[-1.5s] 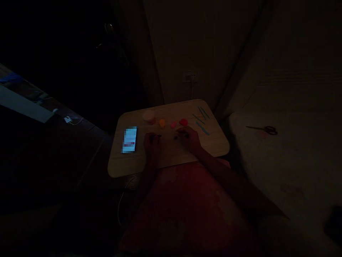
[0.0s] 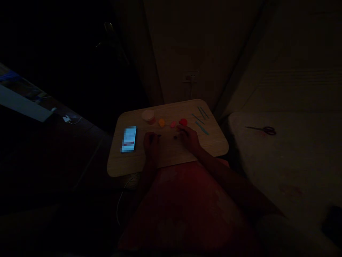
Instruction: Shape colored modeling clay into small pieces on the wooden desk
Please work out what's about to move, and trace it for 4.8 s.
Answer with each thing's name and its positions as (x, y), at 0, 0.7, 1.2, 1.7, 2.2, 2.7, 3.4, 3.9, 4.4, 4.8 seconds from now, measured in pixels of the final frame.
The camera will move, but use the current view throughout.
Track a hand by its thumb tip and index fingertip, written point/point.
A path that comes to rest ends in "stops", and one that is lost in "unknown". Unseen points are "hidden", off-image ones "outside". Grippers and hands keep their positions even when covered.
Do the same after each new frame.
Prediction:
right hand: (181, 132)/(177, 128) (178, 132)/(180, 137) (180, 131)/(178, 131) (181, 133)/(177, 132) (178, 134)/(177, 130) (180, 132)/(177, 132) (179, 133)/(177, 135) (177, 134)/(177, 133) (180, 132)/(176, 131) (178, 132)/(178, 136)

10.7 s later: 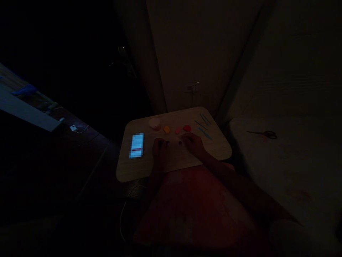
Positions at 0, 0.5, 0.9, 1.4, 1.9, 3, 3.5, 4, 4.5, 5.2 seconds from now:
left hand: (165, 141)/(164, 143) (150, 143)/(150, 145) (151, 144)/(150, 145) (153, 144)/(151, 145) (155, 144)/(154, 145) (154, 144)/(153, 146) (154, 144)/(152, 146) (154, 144)/(152, 145) (156, 143)/(155, 145) (161, 142)/(163, 141)
right hand: (185, 138)/(182, 138) (172, 156)/(165, 155) (161, 163)/(154, 155) (168, 163)/(162, 153) (159, 153)/(155, 145) (170, 155)/(165, 143) (161, 150)/(156, 144) (171, 146)/(169, 145) (199, 146)/(198, 144) (176, 141)/(173, 140)

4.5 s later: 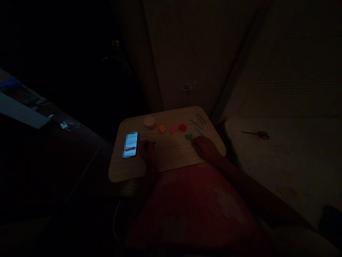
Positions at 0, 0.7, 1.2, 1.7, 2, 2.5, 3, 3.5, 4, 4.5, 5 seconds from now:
left hand: (150, 143)/(149, 144) (156, 141)/(158, 140) (168, 142)/(169, 142) (166, 143)/(167, 140) (166, 143)/(167, 140) (168, 143)/(167, 142) (163, 142)/(162, 138) (165, 142)/(163, 138) (164, 140)/(163, 140) (168, 142)/(165, 140) (169, 144)/(164, 139)
right hand: (194, 145)/(193, 144) (171, 141)/(168, 140) (169, 144)/(168, 142) (171, 141)/(172, 142) (174, 140)/(171, 136) (173, 144)/(172, 141) (175, 141)/(173, 139) (175, 140)/(173, 135) (173, 144)/(170, 138) (167, 150)/(167, 142) (167, 150)/(166, 142)

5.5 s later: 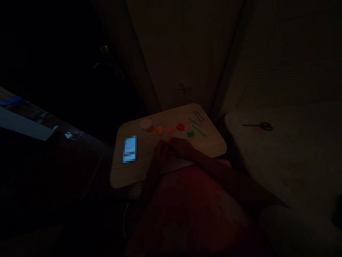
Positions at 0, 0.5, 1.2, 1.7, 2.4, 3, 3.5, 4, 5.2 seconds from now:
left hand: (168, 145)/(168, 147) (172, 147)/(171, 149) (158, 140)/(161, 148) (161, 141)/(162, 149) stops
right hand: (166, 154)/(168, 146) (169, 150)/(168, 148) (180, 136)/(174, 136) (181, 134)/(175, 130) (177, 135)/(181, 145) (180, 134)/(179, 135) (175, 140)/(174, 140) (179, 135)/(175, 135) (179, 136)/(176, 132)

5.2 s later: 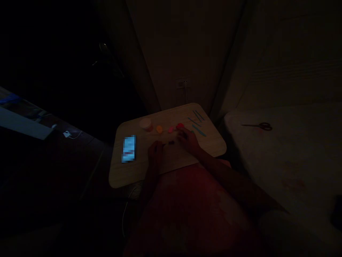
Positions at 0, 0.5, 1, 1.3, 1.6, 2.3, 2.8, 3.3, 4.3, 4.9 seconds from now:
right hand: (178, 136)/(175, 131) (179, 134)/(176, 137) (176, 138)/(175, 139) (178, 133)/(179, 141) (180, 133)/(175, 134) (179, 134)/(177, 140) (176, 139)/(174, 137) (179, 134)/(175, 134) (177, 138)/(177, 138) (179, 136)/(175, 134)

